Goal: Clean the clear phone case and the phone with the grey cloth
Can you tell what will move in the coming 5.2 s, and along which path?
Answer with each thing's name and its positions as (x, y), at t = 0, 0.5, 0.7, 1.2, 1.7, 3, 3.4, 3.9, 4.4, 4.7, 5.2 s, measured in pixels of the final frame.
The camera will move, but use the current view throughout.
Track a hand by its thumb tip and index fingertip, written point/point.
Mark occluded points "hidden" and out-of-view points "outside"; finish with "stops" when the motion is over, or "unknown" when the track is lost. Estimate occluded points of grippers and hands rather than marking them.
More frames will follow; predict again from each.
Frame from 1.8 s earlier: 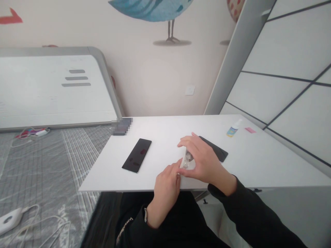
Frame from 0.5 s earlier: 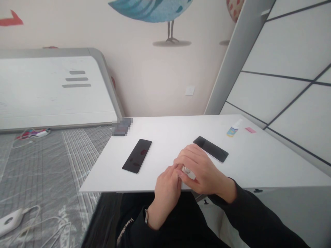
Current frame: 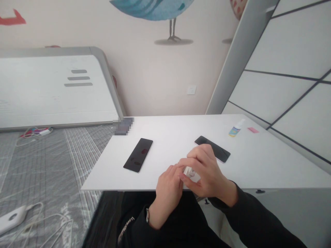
clear phone case: (188, 172) (186, 176) (188, 170) (188, 168) (188, 167) (184, 170) (183, 169) (185, 165) (179, 172) (192, 159) (182, 169)
grey cloth: (194, 176) (189, 168) (187, 164) (188, 174) (194, 149) (196, 164) (202, 163) (171, 193) hidden hidden hidden
left hand: (179, 173)/(185, 167) (181, 174)/(186, 168) (179, 173)/(185, 168) (177, 175)/(183, 178) (178, 174)/(186, 163) (177, 174)/(184, 174) (177, 172)/(184, 168) (181, 171)/(178, 173) (177, 172)/(182, 173) (177, 174)/(181, 176) (177, 173)/(184, 170)
right hand: (181, 172)/(177, 167) (170, 185)/(167, 169) (173, 179)/(171, 159) (176, 174)/(180, 171) (188, 145)/(183, 154) (183, 160)/(179, 168) (188, 153)/(186, 162) (166, 177)/(158, 172) (177, 162)/(169, 161) (176, 168)/(165, 165) (180, 158)/(172, 156)

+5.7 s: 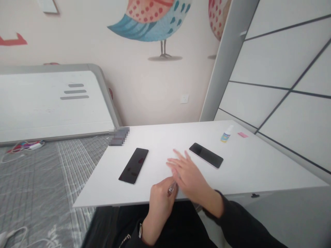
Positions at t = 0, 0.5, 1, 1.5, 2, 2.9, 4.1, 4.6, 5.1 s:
clear phone case: (173, 186) (189, 165) (176, 182) (174, 185) (189, 164) (177, 179) (175, 180) (176, 173) (173, 173)
grey cloth: hidden hidden hidden hidden hidden hidden (183, 176) (190, 167) (196, 159)
left hand: (172, 182)/(178, 181) (171, 183)/(177, 188) (172, 183)/(179, 181) (172, 184)/(178, 184) (170, 183)/(176, 187) (172, 183)/(179, 178) (174, 177)/(181, 172) (174, 175)/(180, 183) (173, 177)/(174, 163)
right hand: (172, 170)/(163, 166) (170, 173)/(163, 174) (174, 167)/(169, 171) (172, 168)/(167, 172) (170, 172)/(162, 173) (176, 164)/(169, 167) (187, 155)/(168, 160) (169, 171)/(157, 172) (200, 138)/(188, 149)

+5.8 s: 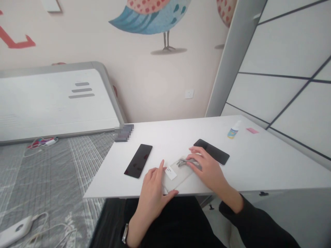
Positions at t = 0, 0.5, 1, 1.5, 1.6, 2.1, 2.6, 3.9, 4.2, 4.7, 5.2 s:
clear phone case: (176, 176) (174, 178) (175, 176) (178, 170) (176, 173) (174, 175) (174, 175) (176, 171) (176, 171) (176, 170) (174, 175)
grey cloth: (188, 163) (175, 165) (171, 179) (170, 183) (181, 164) (177, 159) (169, 177) (167, 184) (167, 182) (169, 180) (175, 163)
left hand: (170, 191)/(163, 160) (171, 187)/(161, 160) (171, 187)/(161, 160) (171, 187)/(163, 162) (172, 189)/(162, 162) (171, 186)/(160, 160) (170, 186)/(160, 161) (173, 187)/(161, 162) (171, 186)/(161, 161) stops
right hand: (190, 160)/(187, 159) (176, 182)/(170, 170) (174, 193)/(172, 168) (176, 207)/(172, 174) (177, 202)/(176, 171) (170, 189)/(171, 163) (172, 194)/(171, 168) (177, 206)/(172, 174) (169, 201)/(165, 170) (168, 196)/(164, 172) (164, 195)/(164, 166)

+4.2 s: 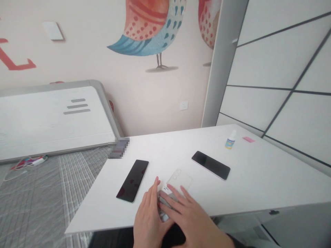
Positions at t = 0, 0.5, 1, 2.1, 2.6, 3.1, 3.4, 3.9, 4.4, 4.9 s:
clear phone case: (175, 188) (175, 187) (173, 193) (172, 189) (176, 188) (169, 184) (173, 188) (176, 199) (180, 174) (170, 195)
grey cloth: (165, 203) (167, 199) (173, 179) (175, 195) (176, 156) stops
black smartphone with silver edge: (211, 165) (211, 165) (211, 165) (211, 165) (211, 165) (210, 160) (213, 171) (183, 192) (175, 205) (173, 203)
left hand: (170, 207)/(158, 177) (166, 205)/(157, 178) (168, 206)/(156, 178) (167, 206)/(157, 176) (165, 202)/(165, 187) (157, 191)/(159, 179) (168, 206)/(160, 183) (183, 213)/(164, 186) (172, 216)/(168, 193) (177, 214)/(167, 197)
right hand: (168, 228)/(163, 188) (167, 221)/(162, 191) (162, 221)/(161, 183) (178, 216)/(168, 192) (192, 159)/(186, 149) (213, 170)/(209, 151) (218, 175)/(212, 159) (190, 204)/(183, 186) (173, 232)/(176, 191) (165, 212)/(178, 181)

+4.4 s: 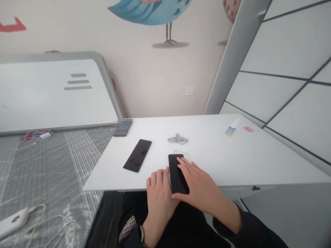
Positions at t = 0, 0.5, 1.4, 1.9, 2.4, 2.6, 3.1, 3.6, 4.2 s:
clear phone case: (180, 154) (170, 171) (178, 171) (169, 165) (165, 168) (168, 164) hidden hidden hidden
grey cloth: (178, 139) (178, 139) (178, 139) (178, 139) (174, 139) (182, 138) (173, 162) (169, 171) (173, 157)
black smartphone with silver edge: (178, 174) (178, 170) (178, 170) (168, 164) (165, 167) (168, 164) (175, 164) (174, 163) (170, 168)
left hand: (171, 186)/(169, 169) (175, 185)/(167, 171) (173, 184)/(170, 170) (163, 174)/(164, 170) (156, 170)/(157, 160) (165, 173)/(160, 158) (171, 179)/(162, 154) (171, 178)/(160, 154) (171, 178)/(158, 153)
right hand: (171, 197)/(176, 168) (165, 182)/(178, 160) (185, 160)/(184, 147) (168, 185)/(166, 173) (179, 141)/(174, 139) (184, 139)/(179, 139) (174, 178)/(164, 173) (169, 188)/(164, 169) (168, 182)/(165, 162)

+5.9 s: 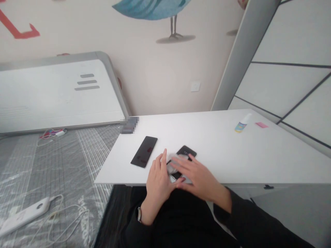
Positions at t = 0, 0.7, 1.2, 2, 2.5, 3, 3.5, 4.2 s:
clear phone case: hidden hidden hidden (167, 162) (161, 160) (155, 158) stops
grey cloth: (177, 166) (178, 169) (182, 157) (208, 158) (215, 161) (206, 158) (197, 169) (203, 188)
black smartphone with silver edge: (182, 158) (183, 160) (178, 167) (167, 161) (161, 159) (155, 157) stops
black smartphone with square corners: (144, 152) (144, 152) (144, 152) (144, 152) (143, 151) (138, 155) stops
left hand: (178, 174)/(166, 150) (179, 175)/(169, 151) (177, 175)/(170, 152) (167, 176)/(162, 161) (160, 174)/(159, 156) (160, 167)/(154, 154) (191, 169)/(183, 177) (199, 186)/(194, 177)
right hand: (174, 190)/(169, 165) (177, 194)/(172, 162) (174, 189)/(172, 160) (209, 159)/(204, 155) (215, 154)/(211, 154) (206, 152)/(202, 152) (202, 161)/(204, 163) (212, 170)/(210, 177)

